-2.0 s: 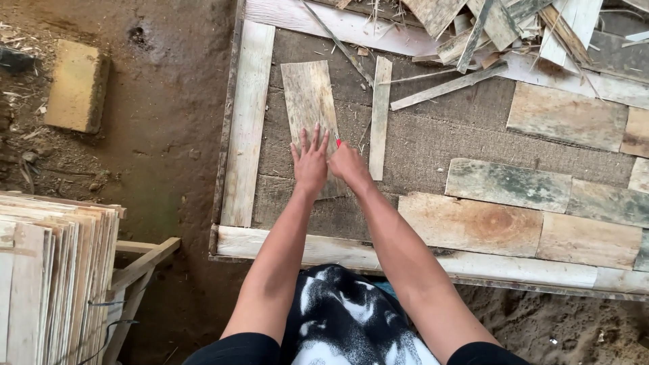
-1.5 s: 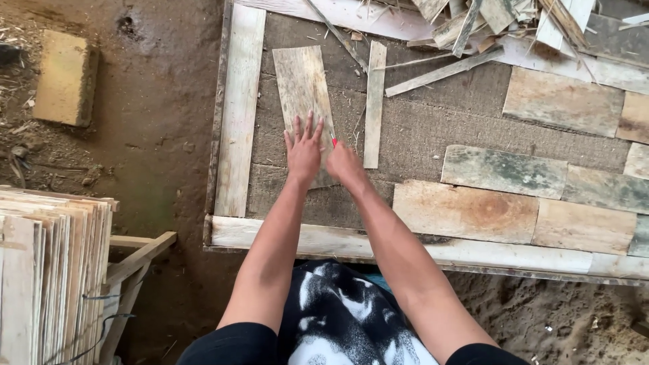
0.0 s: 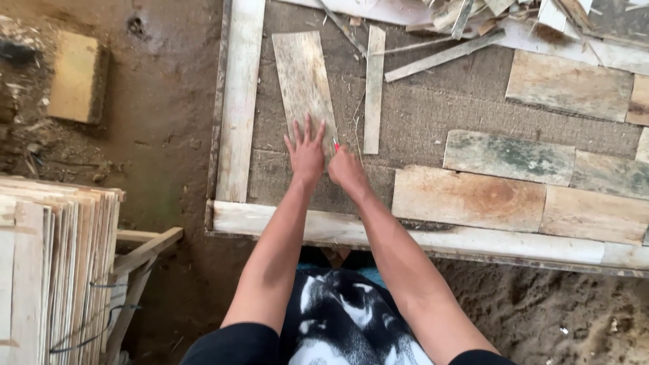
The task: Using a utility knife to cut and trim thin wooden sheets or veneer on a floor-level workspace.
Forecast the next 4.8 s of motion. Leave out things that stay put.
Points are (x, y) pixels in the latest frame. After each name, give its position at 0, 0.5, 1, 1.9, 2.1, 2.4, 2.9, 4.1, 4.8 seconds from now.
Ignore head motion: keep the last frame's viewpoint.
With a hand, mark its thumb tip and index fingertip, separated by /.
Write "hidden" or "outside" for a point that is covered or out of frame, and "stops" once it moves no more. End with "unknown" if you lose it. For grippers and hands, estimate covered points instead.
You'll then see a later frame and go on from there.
rectangular wood veneer sheet: (306, 101) (305, 103) (307, 106) (311, 101) (314, 101) (336, 103) (387, 119) (399, 103) (396, 110)
red utility knife: (338, 148) (338, 162) (342, 175) (365, 197) (368, 192) (392, 163) (426, 149) (436, 126) (435, 127)
left hand: (326, 151)/(324, 122) (326, 158)/(324, 128) (326, 158)/(324, 130) (318, 151)/(295, 113) (308, 134)/(301, 120) (323, 143)/(320, 122) (389, 141)/(378, 120) (403, 125)/(389, 102) (404, 127)/(392, 105)
right hand: (334, 165)/(336, 162) (338, 178)/(340, 173) (341, 191)/(340, 187) (361, 197)/(359, 205) (362, 189)/(359, 199) (374, 163)/(375, 162) (404, 148)/(408, 146) (414, 124)/(417, 125) (416, 121)/(419, 120)

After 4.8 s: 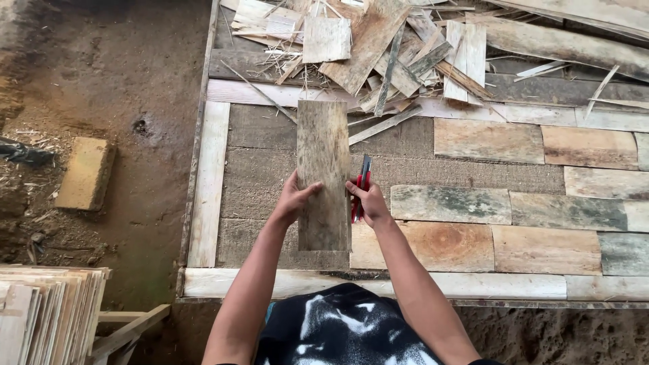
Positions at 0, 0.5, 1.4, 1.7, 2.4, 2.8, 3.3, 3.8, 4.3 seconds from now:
rectangular wood veneer sheet: (323, 175) (315, 177) (277, 180) stops
red utility knife: (362, 186) (351, 184) (318, 175) (299, 174) (294, 168) stops
left hand: (326, 188)/(317, 172) (316, 185)/(306, 173) (282, 190)/(261, 186) (279, 193)/(260, 193) stops
right hand: (346, 182)/(348, 181) (335, 183)/(339, 183) (312, 180)/(312, 184) (297, 179)/(301, 185) (293, 178)/(299, 183) (289, 176)/(295, 182) stops

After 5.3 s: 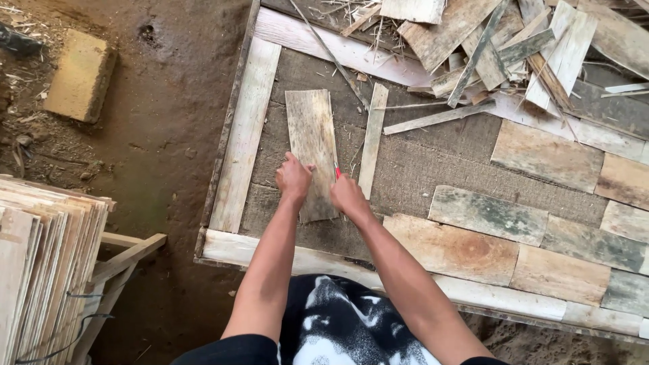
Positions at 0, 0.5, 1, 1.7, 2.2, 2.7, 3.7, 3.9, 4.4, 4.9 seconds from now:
rectangular wood veneer sheet: (312, 154) (312, 153) (318, 164) (290, 144) (312, 144) (325, 118) (301, 147) stops
red utility knife: (338, 174) (358, 206) (359, 178) (416, 149) (350, 165) (367, 145) (344, 147) (335, 131) (326, 118) (322, 124)
long thin veneer sliver: hidden (336, 153) (351, 150) (394, 151) (388, 136) stops
left hand: (315, 168)/(296, 165) (308, 163)/(296, 159) (307, 175)/(303, 164) (281, 160)/(276, 153) (294, 156)/(292, 145) (305, 114)/(304, 107) (312, 160)/(313, 128) stops
right hand: (329, 190)/(343, 184) (351, 220)/(354, 222) (341, 175)/(348, 177) (396, 143)/(403, 150) (327, 170)/(337, 171) (352, 140)/(348, 139) (338, 149)/(338, 153) (331, 137)/(333, 144) (324, 128)/(328, 132) (317, 136)/(321, 138)

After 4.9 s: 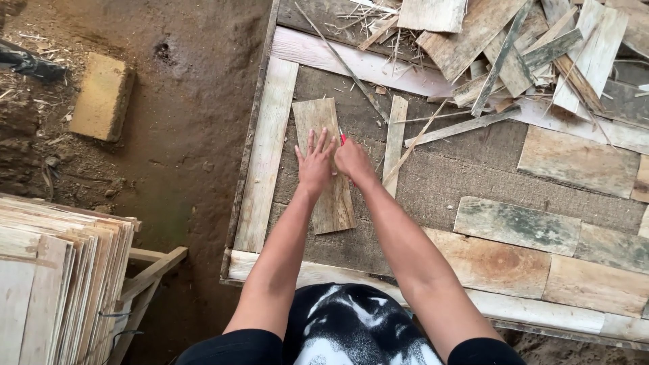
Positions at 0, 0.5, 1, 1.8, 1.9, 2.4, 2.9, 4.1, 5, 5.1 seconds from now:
red utility knife: (344, 141) (346, 158) (349, 168) (352, 183) (353, 182) (355, 192) (355, 190) (355, 172) (351, 162) (351, 166)
left hand: (334, 178)/(335, 141) (334, 176)/(334, 140) (335, 174)/(334, 139) (341, 177)/(339, 144) (342, 178)/(339, 144) (340, 177)/(339, 145) (342, 181)/(346, 160) (345, 184)/(342, 155) stops
right hand: (339, 154)/(343, 154) (340, 174)/(345, 174) (342, 184)/(346, 184) (345, 201)/(351, 200) (348, 204)/(351, 204) (349, 209)/(352, 209) (353, 207)/(353, 213) (352, 188)/(353, 192) (346, 178)/(347, 183) (348, 182)/(348, 190)

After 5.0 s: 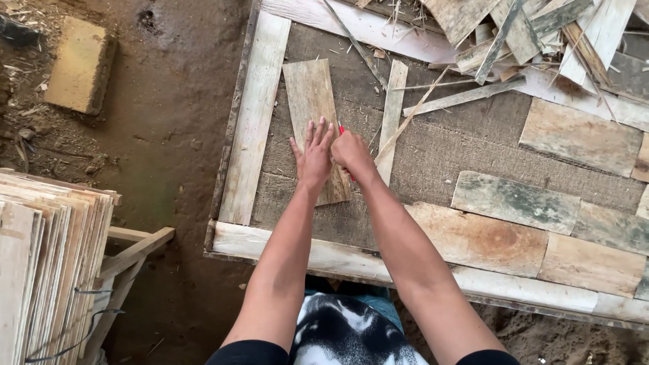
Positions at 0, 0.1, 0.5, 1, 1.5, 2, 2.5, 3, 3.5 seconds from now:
red utility knife: (342, 133) (342, 138) (343, 153) (345, 162) (347, 173) (349, 188) (352, 195) (357, 215) (364, 202)
left hand: (333, 157)/(333, 126) (330, 157)/(333, 126) (333, 157)/(331, 125) (333, 156)/(330, 125) (333, 154)/(330, 124) (333, 155)/(330, 125) (333, 153)/(331, 123) (334, 154)/(332, 123) (302, 148)/(292, 127)
right hand: (337, 149)/(337, 156) (338, 154)/(338, 163) (336, 172)/(340, 176) (340, 180)/(343, 181) (342, 190)/(345, 190) (345, 205)/(346, 205) (346, 214)/(348, 214) (358, 225)/(358, 229) (354, 205)/(357, 211)

